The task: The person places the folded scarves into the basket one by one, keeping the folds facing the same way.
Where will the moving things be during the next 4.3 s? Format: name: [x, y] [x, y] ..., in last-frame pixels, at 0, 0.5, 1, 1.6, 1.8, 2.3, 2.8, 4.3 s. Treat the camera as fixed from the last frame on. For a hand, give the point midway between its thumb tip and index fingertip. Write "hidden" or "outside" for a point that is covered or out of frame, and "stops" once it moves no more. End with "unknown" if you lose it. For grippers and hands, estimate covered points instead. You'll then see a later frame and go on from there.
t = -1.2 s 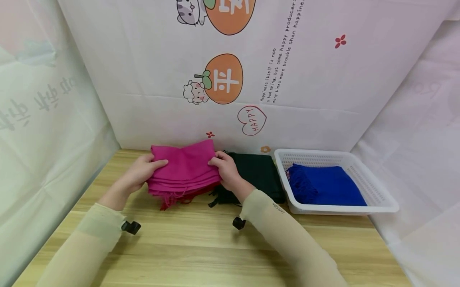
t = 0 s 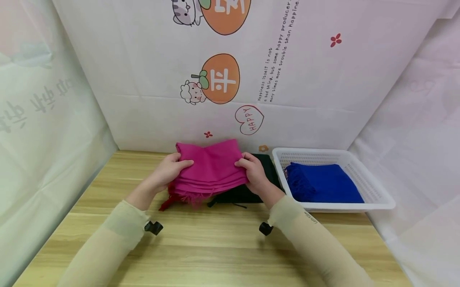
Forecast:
magenta folded scarf: [211, 168] [221, 167] [230, 166] [241, 167] [246, 167] [255, 167] [264, 167] [291, 171]
left hand: [196, 162] [207, 161] [214, 161] [225, 160] [229, 160] [238, 161] [246, 161] [271, 167]
right hand: [241, 163] [251, 162] [259, 162] [271, 161] [275, 160] [284, 160] [294, 159] [321, 162]

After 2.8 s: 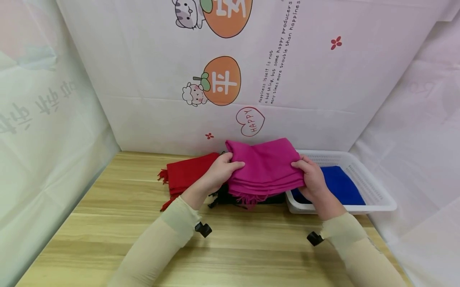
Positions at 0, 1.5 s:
magenta folded scarf: [265, 168] [292, 172]
left hand: [248, 162] [272, 168]
right hand: [295, 161] [322, 163]

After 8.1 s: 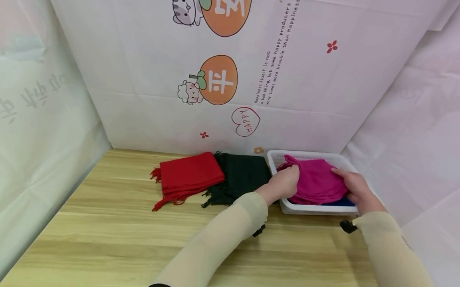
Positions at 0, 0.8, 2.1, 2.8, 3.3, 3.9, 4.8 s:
left hand: [300, 176] [300, 170] [303, 182] [299, 190] [299, 187] [292, 175] [260, 167]

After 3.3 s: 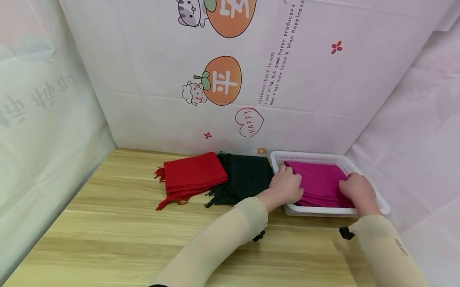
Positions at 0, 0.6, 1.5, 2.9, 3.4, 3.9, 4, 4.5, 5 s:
left hand: [303, 188] [296, 176] [263, 167] [218, 166] [209, 166] [202, 167] [200, 168] [191, 168] [184, 169]
right hand: [352, 182] [348, 176] [325, 169] [291, 166] [282, 166] [274, 165] [273, 164] [265, 163] [251, 165]

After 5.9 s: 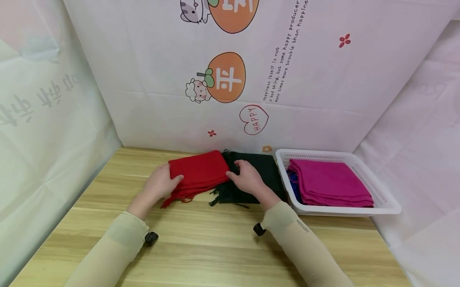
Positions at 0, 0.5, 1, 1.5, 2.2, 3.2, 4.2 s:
right hand: [235, 167] [229, 169] [229, 167] [227, 165] [225, 167] [223, 170] [217, 173]

